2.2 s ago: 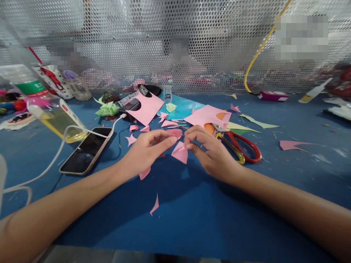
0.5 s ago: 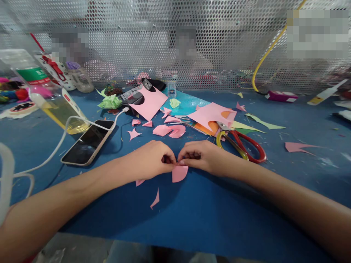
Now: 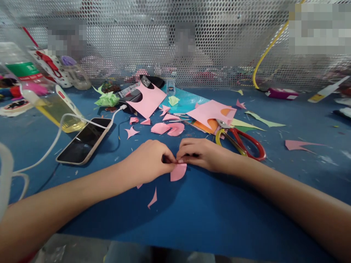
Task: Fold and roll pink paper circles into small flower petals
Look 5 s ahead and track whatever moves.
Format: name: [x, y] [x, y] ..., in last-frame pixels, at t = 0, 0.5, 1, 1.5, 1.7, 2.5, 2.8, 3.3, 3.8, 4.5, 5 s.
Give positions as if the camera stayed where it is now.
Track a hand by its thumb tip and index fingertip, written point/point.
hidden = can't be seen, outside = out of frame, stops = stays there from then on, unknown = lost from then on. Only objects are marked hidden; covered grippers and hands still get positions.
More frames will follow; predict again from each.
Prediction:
folded pink paper petal: [178, 171] [179, 171] [179, 169] [180, 169] [180, 170] [180, 169] [179, 171] [176, 170] [180, 147] [184, 147] [184, 145]
left hand: [175, 165]/[176, 166] [178, 166]/[177, 167] [176, 168]/[172, 172] [174, 168]/[172, 170] [175, 168]/[172, 170] [180, 167]/[176, 168] [179, 162]/[175, 167] [179, 159]/[175, 163] [184, 142]/[179, 148] [183, 143]/[184, 144] [180, 141]/[184, 140]
right hand: [182, 161]/[179, 162] [182, 159]/[179, 162] [186, 156]/[181, 160] [190, 153]/[182, 160] [188, 155]/[180, 159] [188, 155]/[183, 160] [184, 160]/[183, 160] [184, 157]/[183, 159] [186, 139]/[187, 145] [188, 141]/[188, 146] [189, 142]/[190, 146]

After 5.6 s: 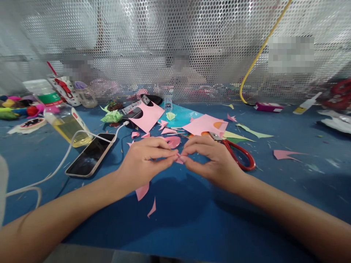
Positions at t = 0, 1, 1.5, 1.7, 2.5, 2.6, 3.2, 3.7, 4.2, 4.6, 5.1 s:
folded pink paper petal: [179, 159] [178, 163] [178, 158] [177, 159] [178, 162] [178, 162] [177, 167] [176, 176] [176, 160] [177, 164] [181, 155]
left hand: [176, 157]/[180, 159] [178, 161]/[175, 160] [175, 157]/[182, 156] [172, 156]/[178, 157] [177, 161]/[169, 160] [178, 161]/[169, 160] [177, 165]/[182, 165] [178, 177]/[176, 175] [173, 154]/[171, 152] [177, 161]/[175, 160] [180, 165]/[174, 160]
right hand: [181, 157]/[183, 160] [183, 167]/[178, 163] [184, 156]/[183, 159] [184, 159]/[182, 160] [183, 160]/[182, 163] [183, 161]/[183, 163] [181, 165]/[181, 168] [178, 174]/[179, 175] [179, 161]/[180, 160] [179, 162]/[179, 164] [183, 152]/[182, 157]

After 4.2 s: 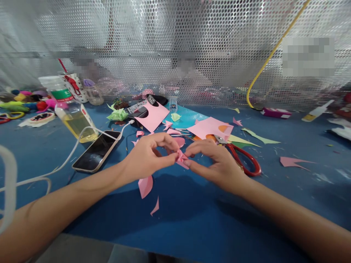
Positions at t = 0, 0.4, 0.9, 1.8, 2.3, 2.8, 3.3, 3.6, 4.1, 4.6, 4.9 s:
folded pink paper petal: [182, 160] [183, 164] [187, 156] [186, 158] [185, 161] [184, 163] [186, 170] [185, 159] [186, 158] [183, 163] [182, 162]
left hand: [179, 154]/[177, 152] [183, 161]/[181, 160] [186, 165]/[180, 160] [180, 160]/[181, 166] [185, 159]/[182, 163] [185, 160]/[184, 162] [191, 171]/[184, 169] [185, 167]/[182, 161] [182, 160]/[183, 160] [181, 165]/[179, 167] [183, 165]/[177, 160]
right hand: [185, 161]/[186, 160] [185, 163]/[185, 164] [189, 152]/[188, 157] [187, 156]/[188, 160] [186, 160]/[185, 164] [185, 163]/[184, 167] [185, 169]/[186, 173] [187, 159]/[192, 165] [186, 160]/[190, 164] [184, 167]/[183, 171] [182, 163]/[182, 169]

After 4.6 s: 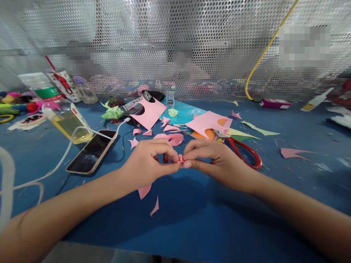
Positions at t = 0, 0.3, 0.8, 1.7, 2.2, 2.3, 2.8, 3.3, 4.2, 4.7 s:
folded pink paper petal: [182, 161] [181, 159] [179, 145] [177, 185] [179, 184] [178, 184] [178, 184] [179, 186] stops
thin wooden toothpick: hidden hidden hidden hidden hidden [181, 149] [183, 175] [185, 175] [187, 176] hidden
left hand: [180, 163]/[177, 166] [182, 162]/[175, 158] [177, 152]/[177, 138] [175, 177]/[177, 182] [180, 180]/[175, 179] [178, 183]/[175, 179] [179, 180]/[172, 182] [177, 178]/[178, 184] [177, 180]/[171, 184] [181, 178]/[176, 180]
right hand: [183, 165]/[182, 170] [181, 161]/[181, 167] [184, 154]/[181, 144] [186, 146]/[188, 145] [187, 142]/[186, 146] [191, 146]/[188, 150] [189, 168]/[191, 174] [188, 177]/[186, 179] [194, 171]/[196, 178] [199, 171]/[199, 179]

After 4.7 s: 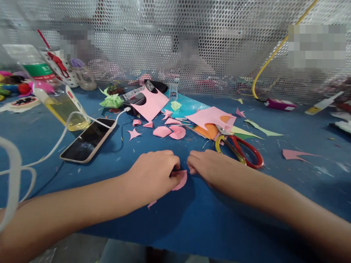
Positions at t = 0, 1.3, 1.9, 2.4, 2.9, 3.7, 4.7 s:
folded pink paper petal: [180, 180] [180, 180] [181, 182] [181, 182] [181, 182] [181, 181] [178, 160]
left hand: [181, 172]/[175, 174] [175, 171]/[177, 176] [179, 174]/[178, 177] [176, 173]/[175, 178] [177, 173]/[179, 176] [177, 173]/[172, 178] [180, 155]/[172, 159]
right hand: [199, 166]/[199, 174] [187, 170]/[188, 175] [188, 168]/[185, 173] [185, 172]/[189, 175] [187, 172]/[190, 174] [194, 172]/[194, 177] [204, 148]/[206, 152]

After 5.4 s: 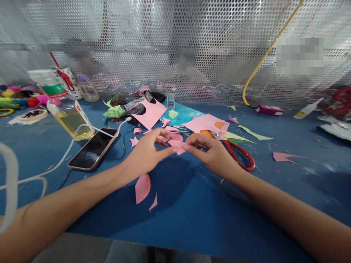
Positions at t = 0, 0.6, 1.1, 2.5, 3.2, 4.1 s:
folded pink paper petal: [179, 147] [185, 152] [185, 156] stops
left hand: [178, 148]/[174, 139] [179, 153]/[179, 156] [180, 153]/[181, 152] [179, 153]/[182, 151] [181, 154]/[185, 154] [179, 152]/[181, 151]
right hand: [184, 146]/[185, 148] [184, 150]/[184, 148] [184, 151]/[184, 154] [186, 152]/[185, 155] stops

